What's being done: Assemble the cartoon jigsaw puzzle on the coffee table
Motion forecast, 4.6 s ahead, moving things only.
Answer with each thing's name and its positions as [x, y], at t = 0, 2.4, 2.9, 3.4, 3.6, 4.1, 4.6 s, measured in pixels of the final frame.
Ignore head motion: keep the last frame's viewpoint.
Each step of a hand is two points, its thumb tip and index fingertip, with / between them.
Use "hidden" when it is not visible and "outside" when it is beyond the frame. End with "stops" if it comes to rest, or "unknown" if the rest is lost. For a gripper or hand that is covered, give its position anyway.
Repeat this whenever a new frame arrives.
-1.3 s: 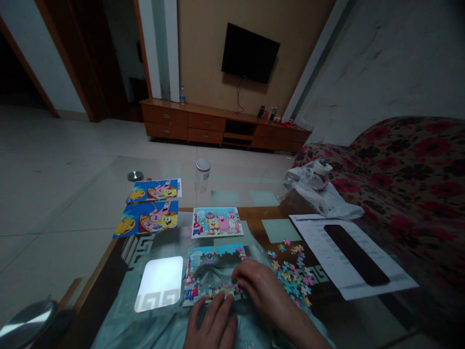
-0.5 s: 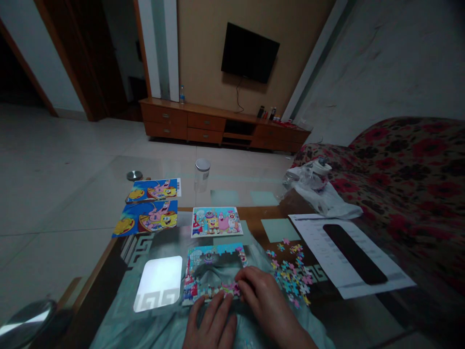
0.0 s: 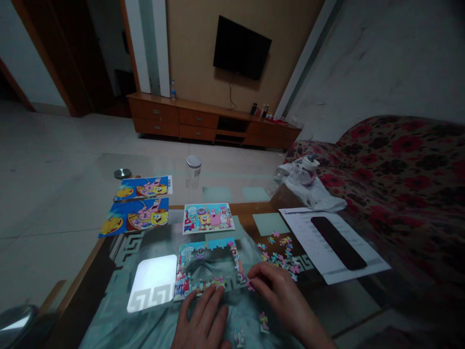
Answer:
pink jigsaw piece: [251, 286] hidden hidden [263, 299] [263, 299] [263, 299] hidden
multicolored jigsaw piece: [264, 321] [228, 276] [240, 268] [277, 268] hidden hidden hidden
pale patterned jigsaw piece: [239, 338] [239, 338] [239, 338] [239, 338] [239, 338] [239, 340] [233, 279]
left hand: [228, 336]/[225, 311] [220, 311]/[225, 311] unknown
right hand: [254, 280]/[250, 284] [235, 284]/[227, 278] [246, 268]/[240, 271] [281, 270]/[276, 274] [264, 311]/[257, 314] [249, 342]/[237, 337] [241, 278]/[236, 281]

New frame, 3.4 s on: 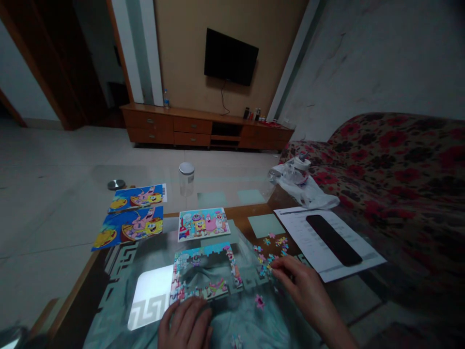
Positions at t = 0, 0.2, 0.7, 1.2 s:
pale patterned jigsaw piece: [237, 342] [237, 342] [236, 345] [228, 283]
left hand: [203, 321]/[208, 312] [198, 323]/[206, 314] [215, 319]/[221, 312] [226, 321]/[227, 313]
right hand: [275, 270]/[271, 275] [260, 314]/[254, 317] [247, 348]/[234, 343] [236, 282]/[231, 285]

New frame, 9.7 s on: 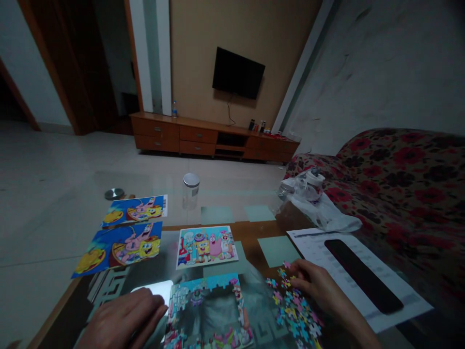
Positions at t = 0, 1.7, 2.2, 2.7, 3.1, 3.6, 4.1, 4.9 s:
purple jigsaw piece: hidden hidden hidden [303, 283] [229, 284] [204, 293] stops
right hand: [293, 281]/[296, 282] [302, 275]/[297, 275] [309, 297]/[299, 294] [306, 295]/[307, 301] [234, 281]/[229, 288] [213, 284]/[205, 293] [212, 299]/[205, 294] [207, 299]/[205, 294]

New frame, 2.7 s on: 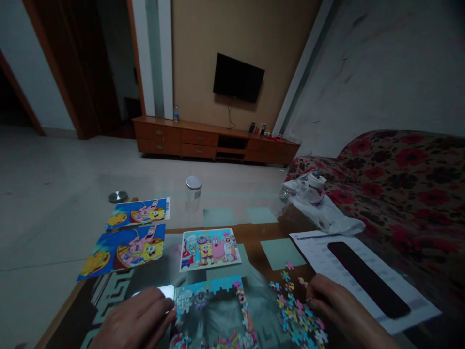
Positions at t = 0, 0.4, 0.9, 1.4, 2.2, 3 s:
purple jigsaw piece: [307, 286] [233, 286] [208, 295] [207, 297] stops
left hand: [171, 316]/[176, 313] [187, 344]/[190, 323] [196, 338]/[200, 325] [196, 335]/[198, 324] [193, 337]/[197, 324] [192, 336]/[197, 328]
right hand: [310, 298]/[311, 304] [237, 283]/[233, 290] [216, 286]/[209, 295] [216, 302]/[208, 297] [211, 301]/[209, 297] [218, 307]/[208, 309]

